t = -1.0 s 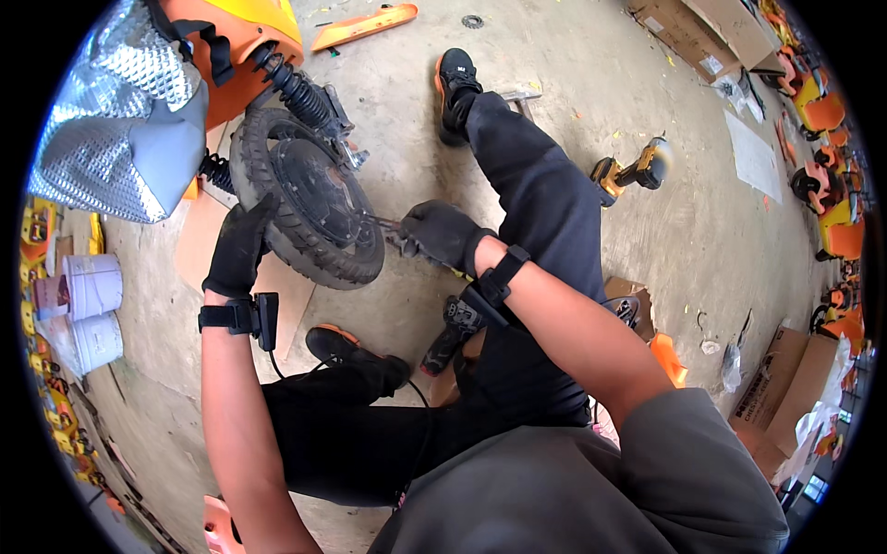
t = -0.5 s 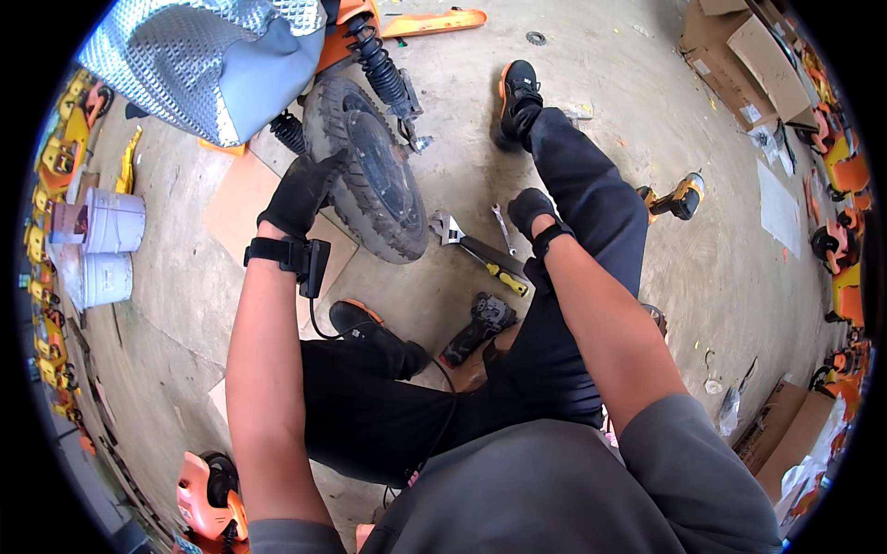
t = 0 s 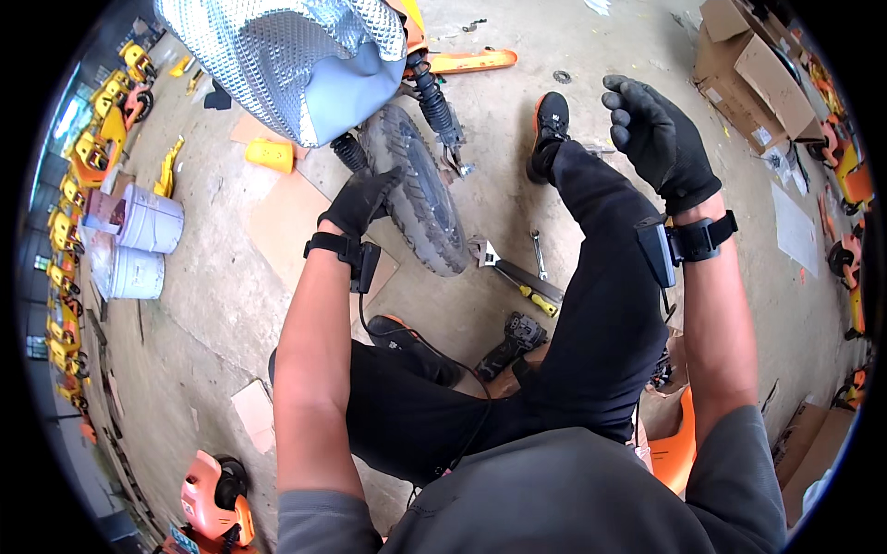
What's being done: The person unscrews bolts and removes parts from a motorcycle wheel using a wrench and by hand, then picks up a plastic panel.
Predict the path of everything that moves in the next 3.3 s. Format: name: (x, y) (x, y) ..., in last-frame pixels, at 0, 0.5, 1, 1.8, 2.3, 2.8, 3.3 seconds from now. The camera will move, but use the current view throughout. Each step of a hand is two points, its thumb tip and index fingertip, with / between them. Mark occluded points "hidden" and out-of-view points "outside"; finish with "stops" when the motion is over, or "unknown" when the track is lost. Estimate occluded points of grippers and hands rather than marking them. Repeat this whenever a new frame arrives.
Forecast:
left hand: (399, 167)/(396, 175) (401, 187)/(403, 184) (373, 209)/(393, 168) (389, 194)/(408, 163) (392, 186)/(399, 164) (394, 165)/(375, 166) (396, 175)/(375, 154)
right hand: (629, 84)/(606, 79) (586, 82)/(562, 84) (570, 76)/(565, 92) (558, 91)/(542, 97) (536, 100)/(535, 112) (552, 97)/(545, 115) (562, 106)/(550, 110)

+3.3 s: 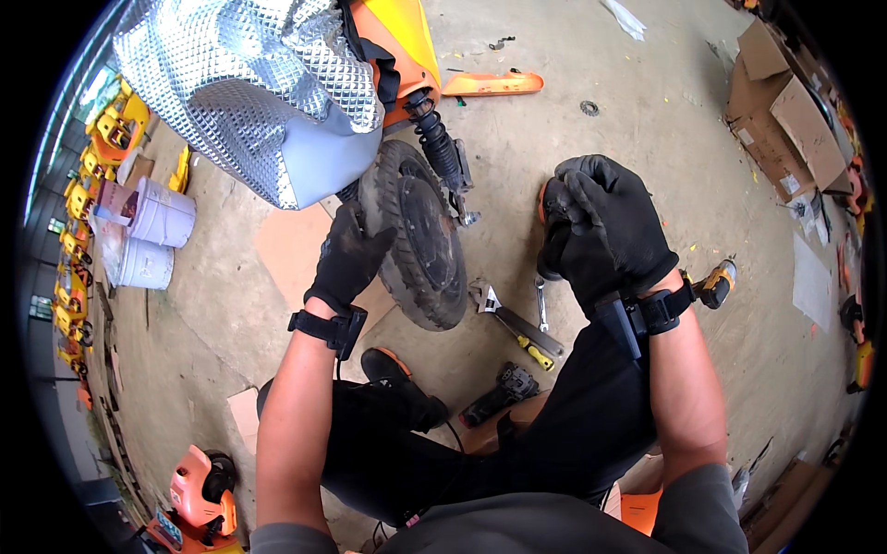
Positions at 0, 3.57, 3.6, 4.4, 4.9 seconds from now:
curved orange plastic panel: (639, 511) (639, 511) (639, 511) (649, 509) (656, 503)
left hand: (390, 230)/(370, 204) (375, 238)/(370, 223) (373, 238)/(370, 224) (327, 219)/(333, 198) (346, 237)/(348, 220)
right hand: (576, 177)/(562, 180) (758, 250)/(748, 235) (756, 263)/(747, 251) (663, 528)/(663, 545) (667, 486)/(693, 485)

